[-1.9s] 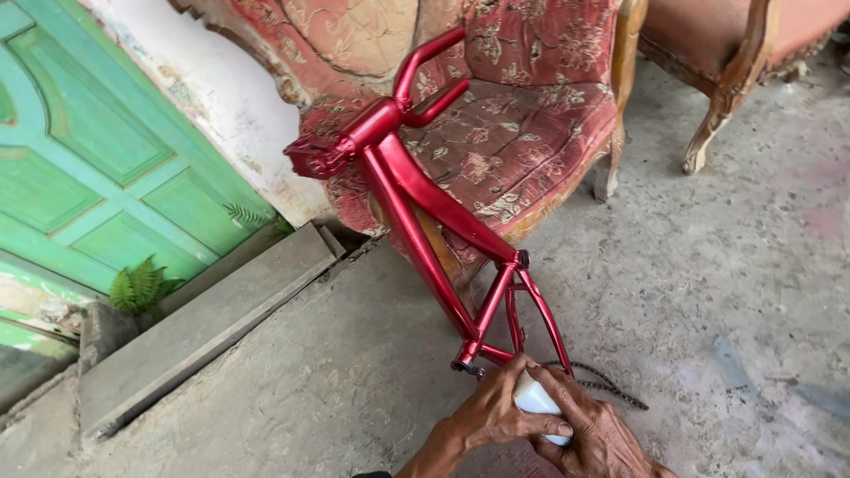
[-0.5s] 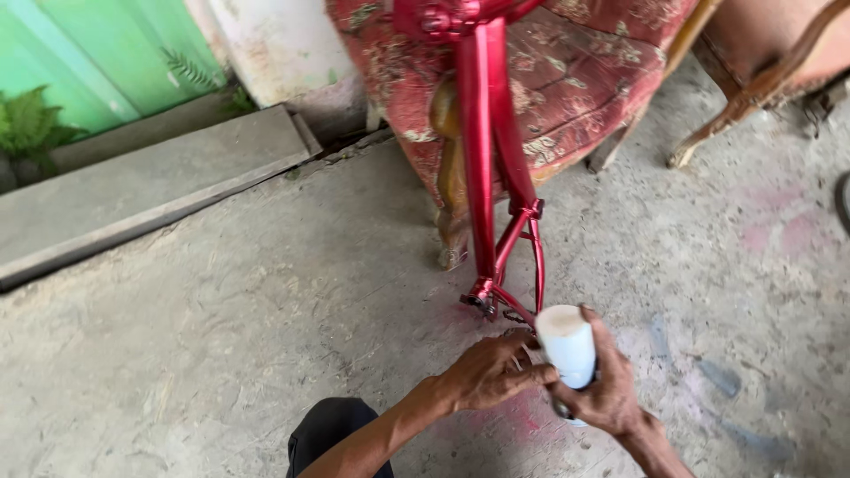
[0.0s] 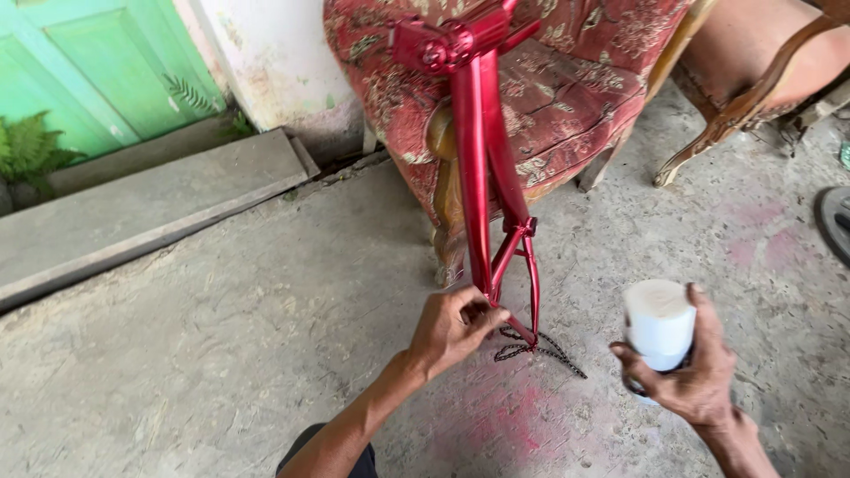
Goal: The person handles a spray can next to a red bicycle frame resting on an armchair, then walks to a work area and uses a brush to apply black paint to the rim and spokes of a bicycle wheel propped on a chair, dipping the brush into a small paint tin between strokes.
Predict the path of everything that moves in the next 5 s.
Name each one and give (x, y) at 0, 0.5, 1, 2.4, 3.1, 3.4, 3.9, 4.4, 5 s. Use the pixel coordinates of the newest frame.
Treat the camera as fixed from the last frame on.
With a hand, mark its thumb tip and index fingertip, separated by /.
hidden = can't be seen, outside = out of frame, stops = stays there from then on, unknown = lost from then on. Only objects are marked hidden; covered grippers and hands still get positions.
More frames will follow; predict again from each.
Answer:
white spray can: (657, 335) (634, 250) (645, 196) hidden hidden hidden hidden hidden hidden
left hand: (504, 316)/(491, 315) (591, 242)/(560, 214) (695, 229)/(623, 170) unknown
right hand: (620, 352)/(692, 284) (596, 271)/(678, 201) (617, 228)/(716, 118) unknown

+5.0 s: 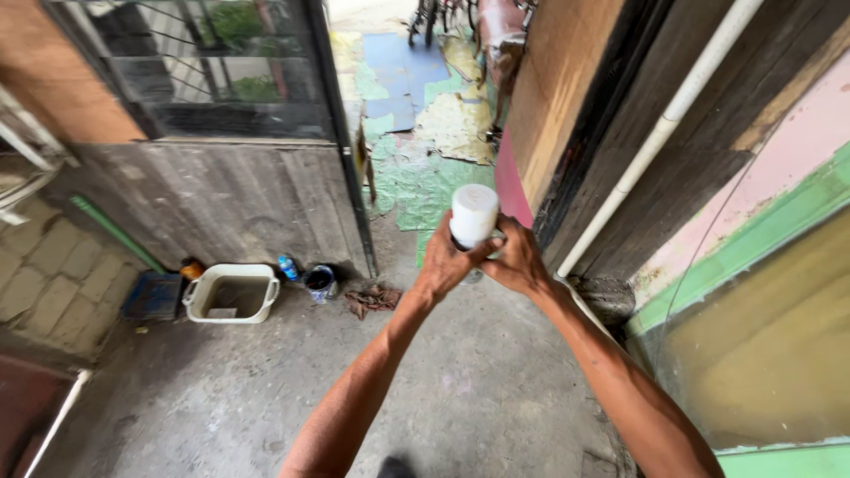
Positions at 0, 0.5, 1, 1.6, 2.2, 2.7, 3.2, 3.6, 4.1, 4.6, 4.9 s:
white spray can: (471, 228) (469, 120) (456, 54) (422, 16) (353, 7) (320, 51) (297, 79) (290, 80) stops
left hand: (500, 243)/(471, 213) (495, 140)/(439, 109) (483, 98)/(440, 71) (441, 42)/(406, 39) (369, 31)/(337, 34) (335, 72)/(309, 86) (324, 99)/(305, 116) (324, 95)/(309, 118) (306, 83)/(295, 90) outside outside
right hand: (474, 254)/(480, 222) (461, 159)/(476, 130) (451, 86)/(464, 74) (419, 53)/(421, 38) (356, 55)/(348, 41) (327, 90)/(312, 81) (306, 117)/(291, 112) (298, 119)/(281, 110) (284, 82)/(281, 83) (274, 13)/(269, 12) outside

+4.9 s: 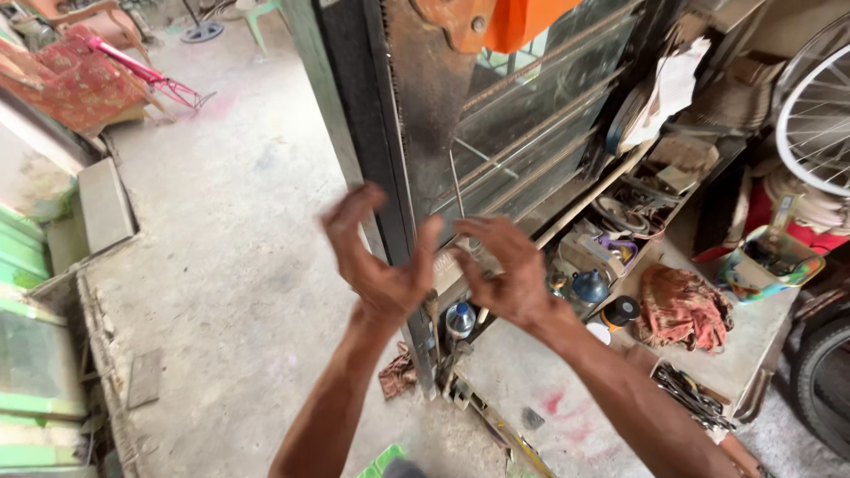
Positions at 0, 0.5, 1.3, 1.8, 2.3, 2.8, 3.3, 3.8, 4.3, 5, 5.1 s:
left hand: (435, 217)/(377, 190) (359, 211)/(326, 179) (212, 257)/(186, 239) (202, 205)/(184, 196) (174, 137)/(172, 139) (180, 86)/(172, 100) (173, 48)/(172, 44) (161, 10)/(161, 17) outside/(167, 1) outside outside
right hand: (450, 247)/(450, 224) (361, 273)/(354, 256) (142, 308)/(127, 289) (127, 217)/(106, 205) (162, 122)/(164, 114) (176, 81)/(180, 76) (168, 38)/(166, 34) (160, 8)/(158, 4) outside outside outside

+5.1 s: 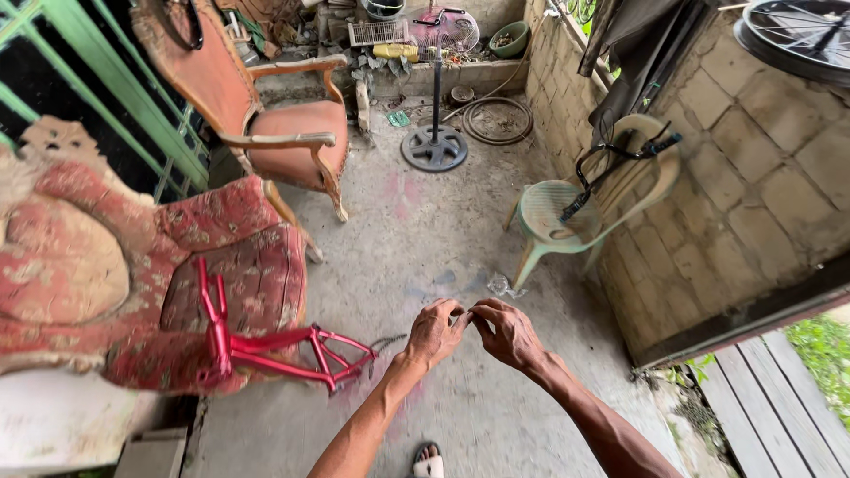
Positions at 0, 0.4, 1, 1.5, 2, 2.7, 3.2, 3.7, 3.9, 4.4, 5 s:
long wooden paintbrush: (738, 5) (738, 5) (738, 5) (738, 5) (738, 5) outside outside outside outside outside outside
left hand: (468, 317)/(460, 313) (460, 216)/(453, 217) (501, 134)/(493, 133) (503, 78)/(496, 80) (506, 55)/(502, 56) (557, 28)/(553, 32) outside outside outside outside outside
right hand: (478, 319)/(473, 312) (467, 221)/(467, 212) (506, 132)/(508, 131) (587, 61)/(583, 59) (746, 32)/(732, 61) outside outside outside outside outside outside

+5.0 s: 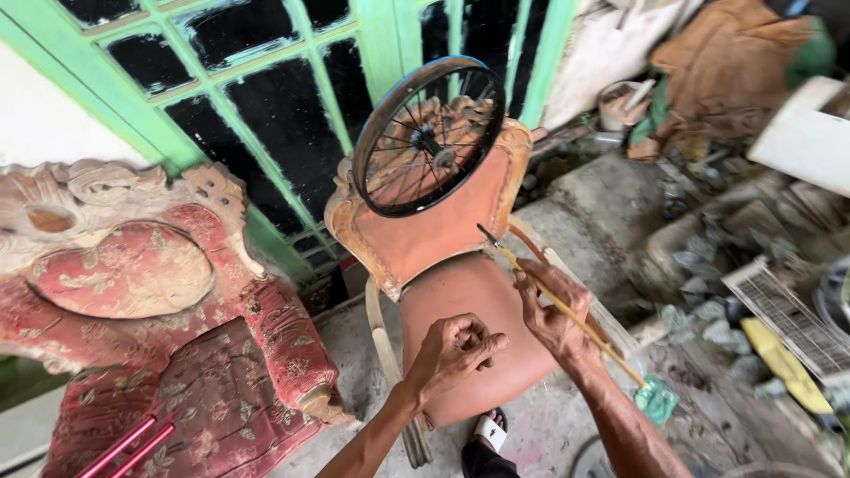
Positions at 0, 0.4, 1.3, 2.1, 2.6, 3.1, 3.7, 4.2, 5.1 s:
long wooden paintbrush: (563, 307) (522, 242) (441, 232) (432, 223) (433, 227) (431, 228) (443, 226) (436, 225) (433, 230)
left hand: (505, 340)/(488, 349) (460, 289)/(447, 302) (420, 280)/(410, 288) (411, 282)/(403, 290) (414, 289)/(406, 296) (415, 295)/(402, 300) (417, 302)/(406, 305) stops
right hand: (525, 272)/(524, 259) (484, 216)/(487, 210) (421, 212)/(424, 206) (410, 196)/(410, 193) (412, 202)/(414, 200) (403, 208)/(406, 206) (417, 205)/(416, 206) (412, 209)/(410, 210) (412, 205)/(414, 202)

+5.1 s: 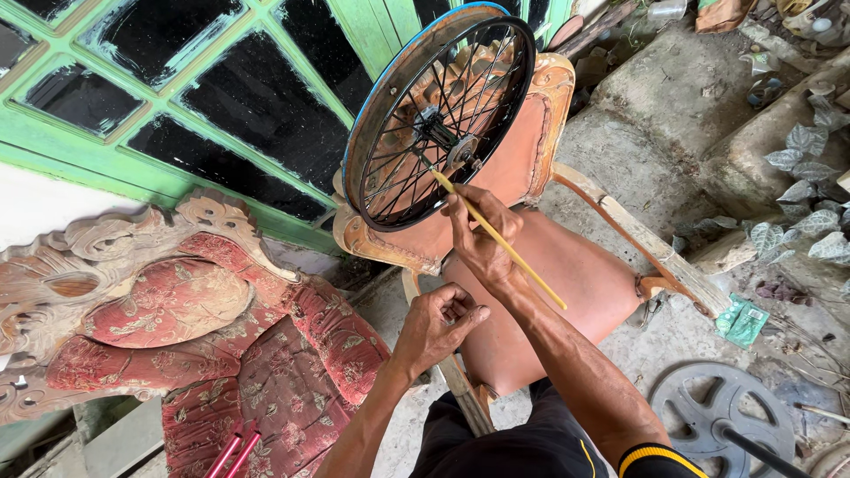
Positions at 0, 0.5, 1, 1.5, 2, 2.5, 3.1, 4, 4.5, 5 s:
long wooden paintbrush: (489, 228) (503, 244) (520, 251) (564, 235) (531, 222) (537, 253) (540, 219) (557, 191) (594, 211) (592, 181)
left hand: (487, 313)/(472, 314) (485, 313)/(470, 311) (495, 312)/(481, 310) (499, 308)/(484, 309) (485, 294)/(473, 300) (483, 281)/(475, 285) (473, 265)/(464, 274) (464, 252)/(454, 259) (496, 257)/(485, 262) (507, 263)/(496, 269)
right hand: (452, 195)/(454, 188) (463, 212)/(465, 204) (486, 219)/(486, 207) (535, 200)/(539, 191) (508, 200)/(512, 194) (502, 223)/(505, 215) (491, 182)/(497, 172) (505, 147)/(508, 143) (546, 168)/(551, 164) (545, 140)/(547, 134)

